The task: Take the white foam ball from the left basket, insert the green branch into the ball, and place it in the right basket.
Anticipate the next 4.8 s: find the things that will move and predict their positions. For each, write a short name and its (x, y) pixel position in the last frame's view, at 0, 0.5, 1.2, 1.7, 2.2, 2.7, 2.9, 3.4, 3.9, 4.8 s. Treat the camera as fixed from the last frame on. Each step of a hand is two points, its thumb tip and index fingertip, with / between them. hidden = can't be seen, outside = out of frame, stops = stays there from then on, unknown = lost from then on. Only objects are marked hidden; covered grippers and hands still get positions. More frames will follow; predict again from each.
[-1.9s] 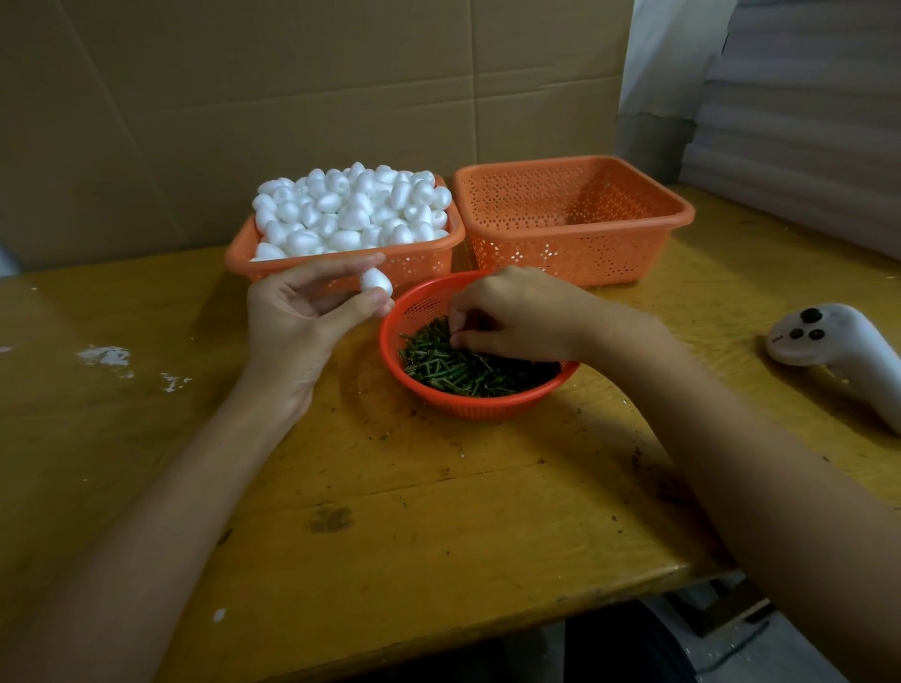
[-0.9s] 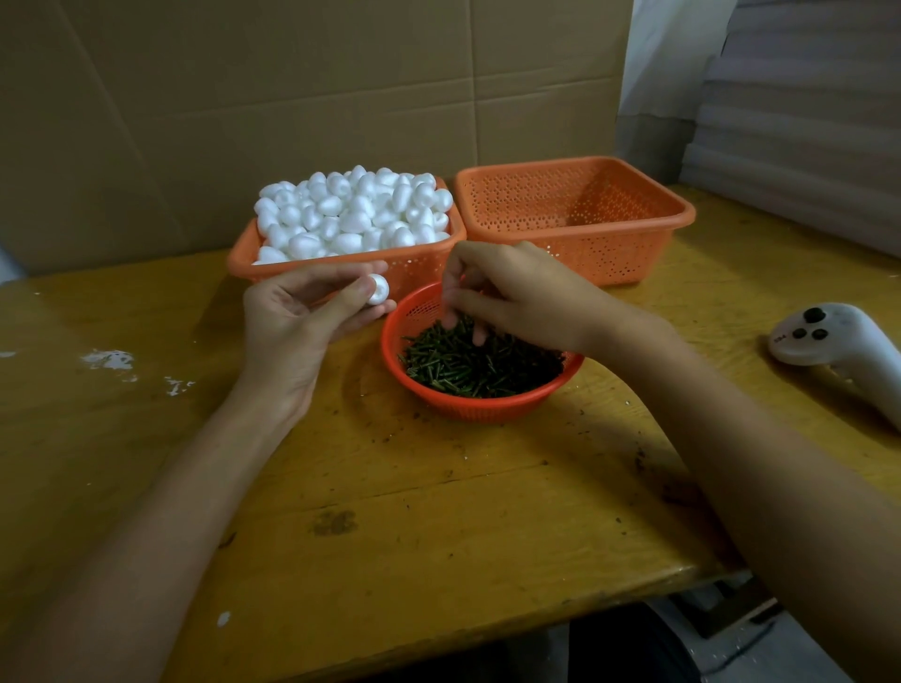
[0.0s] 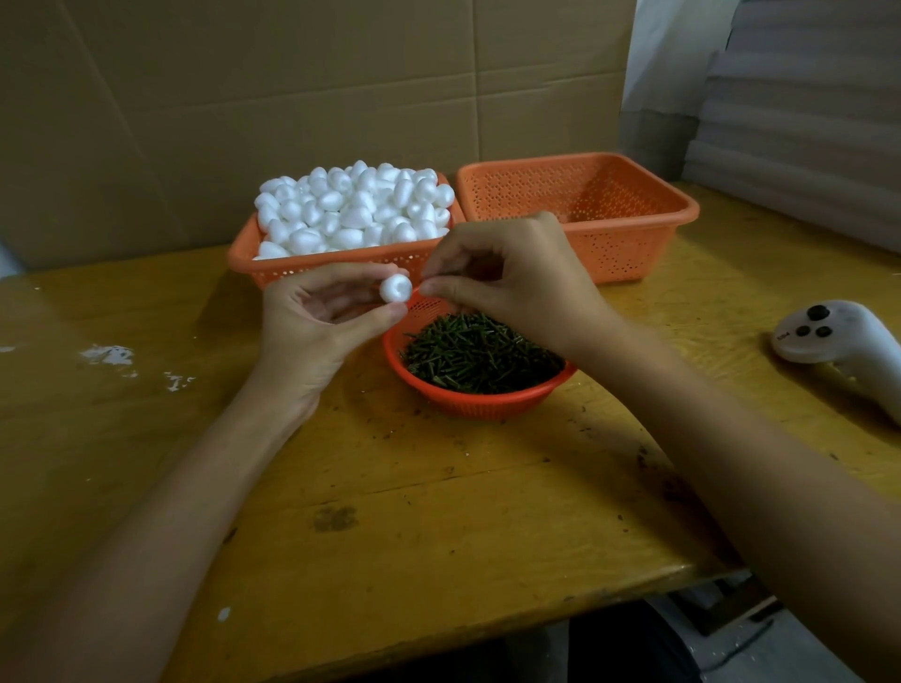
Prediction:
right hand: (424, 288)/(439, 276) (436, 278)/(437, 271) (428, 282)/(432, 268) (428, 286)/(423, 280) (425, 285)/(425, 277) (423, 280)/(419, 277) (420, 276)/(412, 272) (424, 282)/(430, 278) (425, 284)/(432, 281) (425, 316)/(430, 308)

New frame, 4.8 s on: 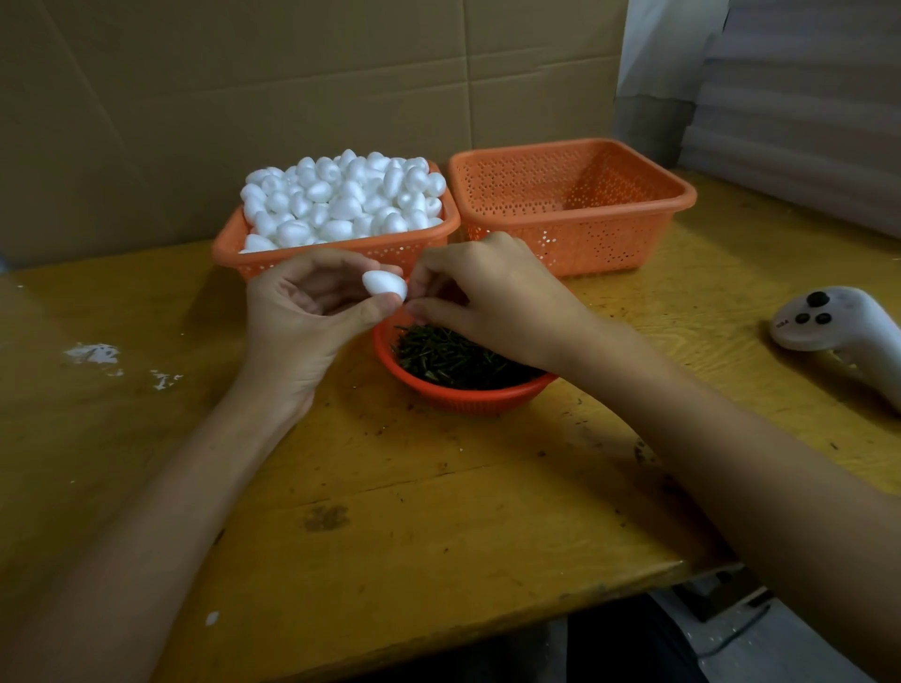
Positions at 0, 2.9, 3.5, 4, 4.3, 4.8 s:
white foam ball: (384, 284) (403, 294) (395, 278) (394, 282) (386, 276) (393, 256)
short green branch: hidden hidden (401, 311) (403, 310) (407, 296) (413, 273)
left hand: (398, 300)/(375, 266) (408, 308)/(398, 272) (391, 281)/(380, 247) (396, 286)/(382, 258) (391, 282)/(372, 256) (370, 252)/(357, 232)
right hand: (415, 308)/(421, 300) (417, 318)/(428, 306) (403, 327)/(418, 318) (408, 324)/(415, 328) (411, 304)/(415, 311) (426, 287)/(434, 275)

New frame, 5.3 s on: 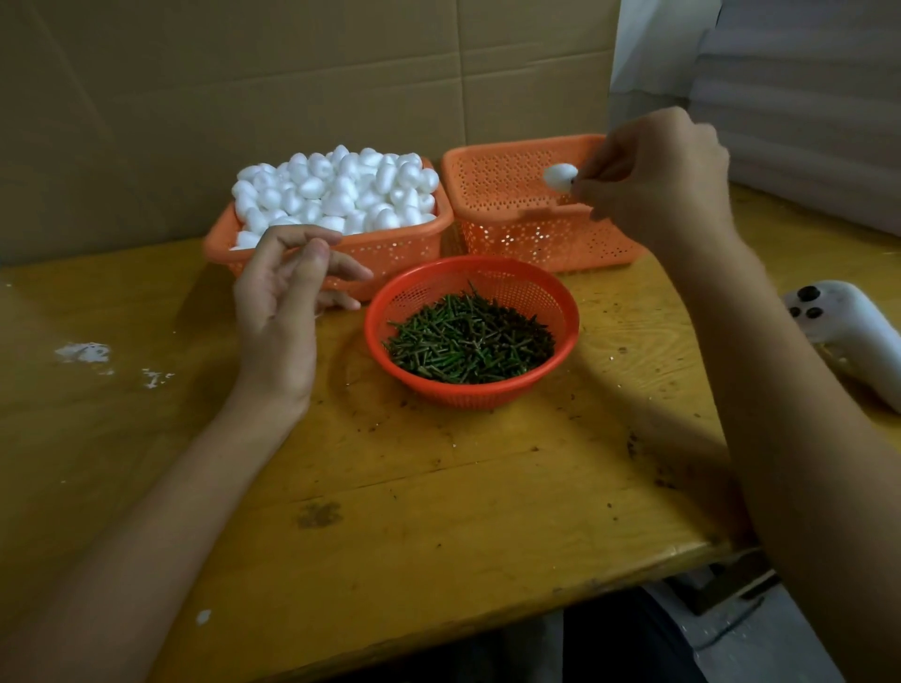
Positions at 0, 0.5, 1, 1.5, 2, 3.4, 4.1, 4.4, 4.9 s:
white foam ball: hidden hidden hidden hidden hidden (356, 177) (385, 215) (394, 236) (392, 247)
left hand: (319, 239)/(336, 242) (315, 239)/(335, 244) (331, 252)/(339, 249) (345, 283)/(329, 219) (379, 244)/(379, 207) (361, 180)/(370, 157) (380, 218)/(374, 203) (386, 236)/(386, 217) (408, 249)/(394, 233)
right hand: (578, 180)/(580, 175) (596, 180)/(593, 167) (605, 122)/(600, 96) (454, 264)/(438, 251) (439, 336)/(442, 321) stops

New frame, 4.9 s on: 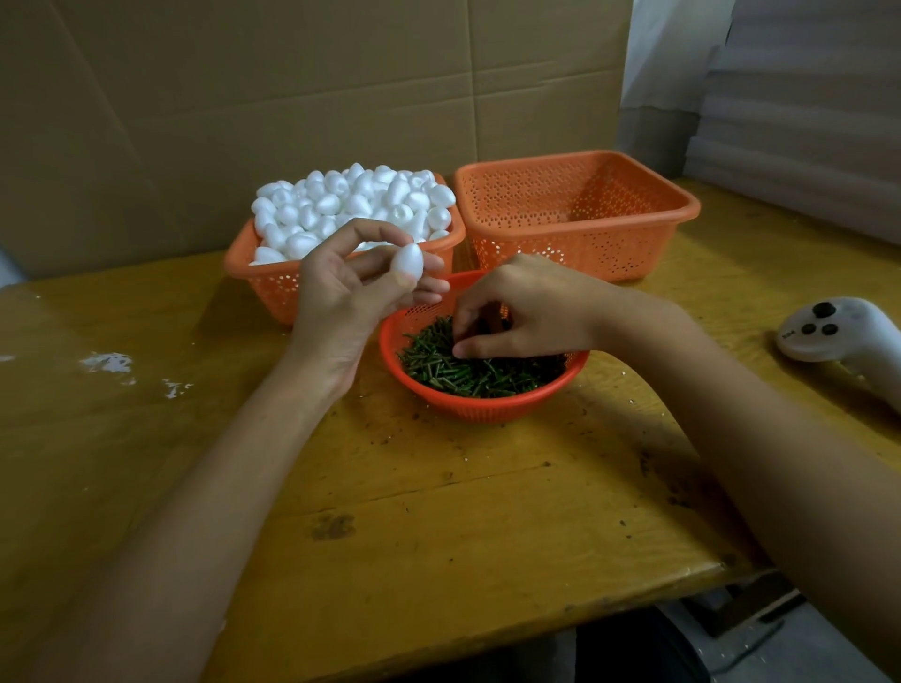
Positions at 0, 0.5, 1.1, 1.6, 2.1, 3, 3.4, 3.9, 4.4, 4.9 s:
white foam ball: (407, 263) (415, 254) (432, 262) stops
left hand: (422, 265)/(408, 250) (434, 271)/(413, 234) (441, 283)/(429, 251) (435, 274)/(431, 243) (435, 271)/(430, 235) (442, 279)/(434, 239) (434, 272)/(423, 242) (435, 280)/(423, 249) (438, 287)/(420, 238) (439, 281)/(409, 231)

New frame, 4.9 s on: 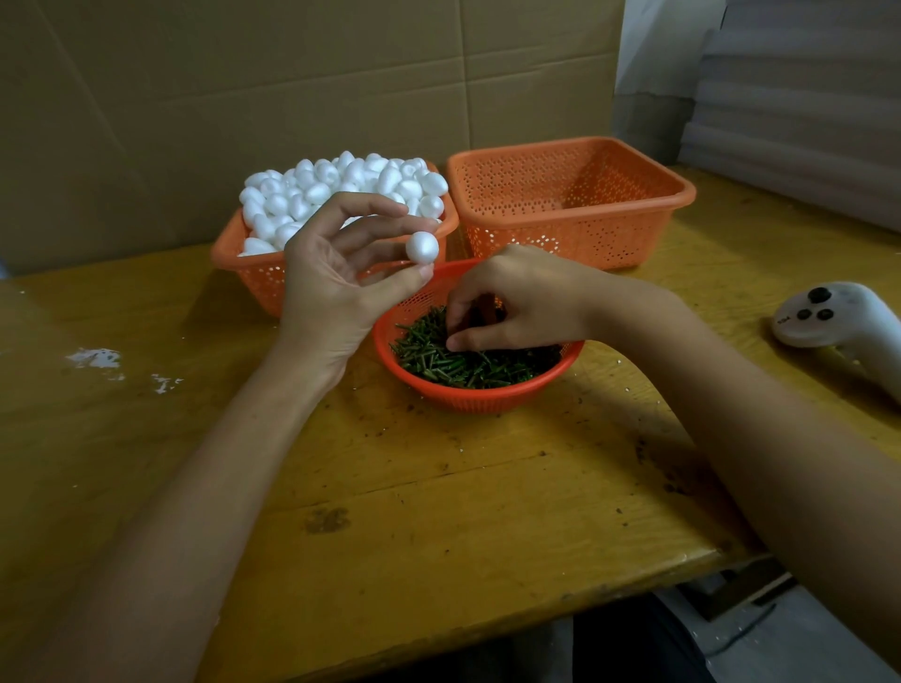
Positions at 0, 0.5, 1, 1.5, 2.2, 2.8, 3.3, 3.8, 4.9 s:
white foam ball: (422, 248) (420, 248) (419, 246) (420, 247) (405, 239) (419, 241) (416, 234) (420, 237) (413, 233)
left hand: (431, 269)/(400, 219) (427, 273)/(396, 224) (430, 265)/(407, 229) (427, 265)/(410, 237) (400, 251)/(402, 225) (424, 261)/(396, 220) (420, 258)/(408, 210) (420, 254)/(408, 217) (400, 227)/(412, 209)

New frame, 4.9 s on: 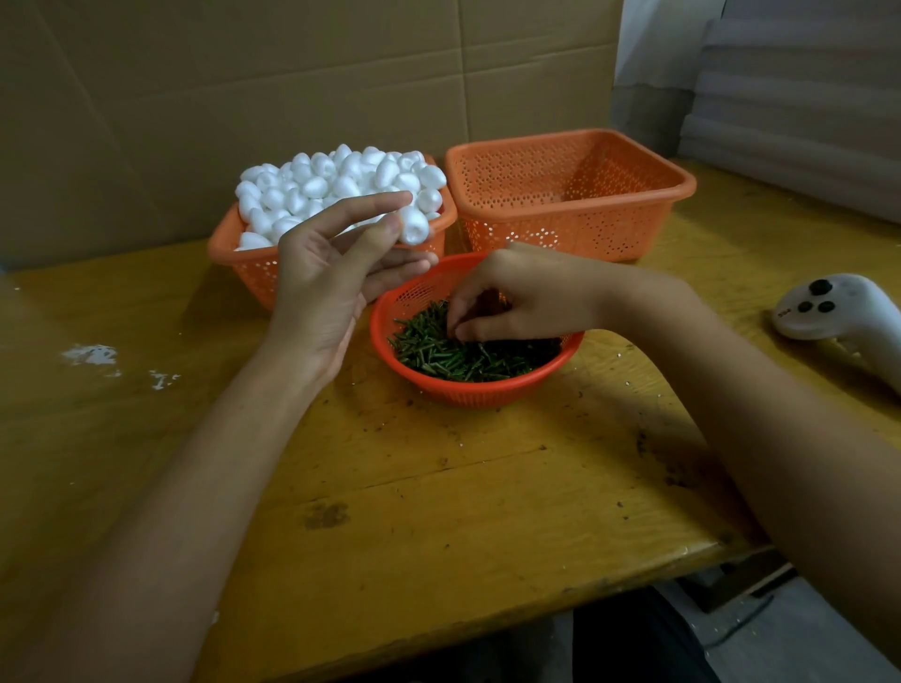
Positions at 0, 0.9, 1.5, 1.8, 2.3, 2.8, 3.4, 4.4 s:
short green branch: hidden (467, 268) (458, 233) (447, 205) (428, 225) (435, 228) (432, 242) hidden
left hand: (398, 220)/(410, 202) (388, 213)/(405, 203) (394, 219)/(401, 203) (391, 217)/(398, 205) (396, 222)/(391, 209) (417, 244)/(393, 217) (415, 247)/(397, 218) (419, 248)/(392, 224)
right hand: (460, 332)/(448, 331) (465, 253)/(457, 244) (469, 219)/(478, 216) (465, 199)/(474, 200) (457, 232)/(456, 218) (452, 235)/(456, 220) (445, 254)/(446, 244) (435, 274)/(438, 273)

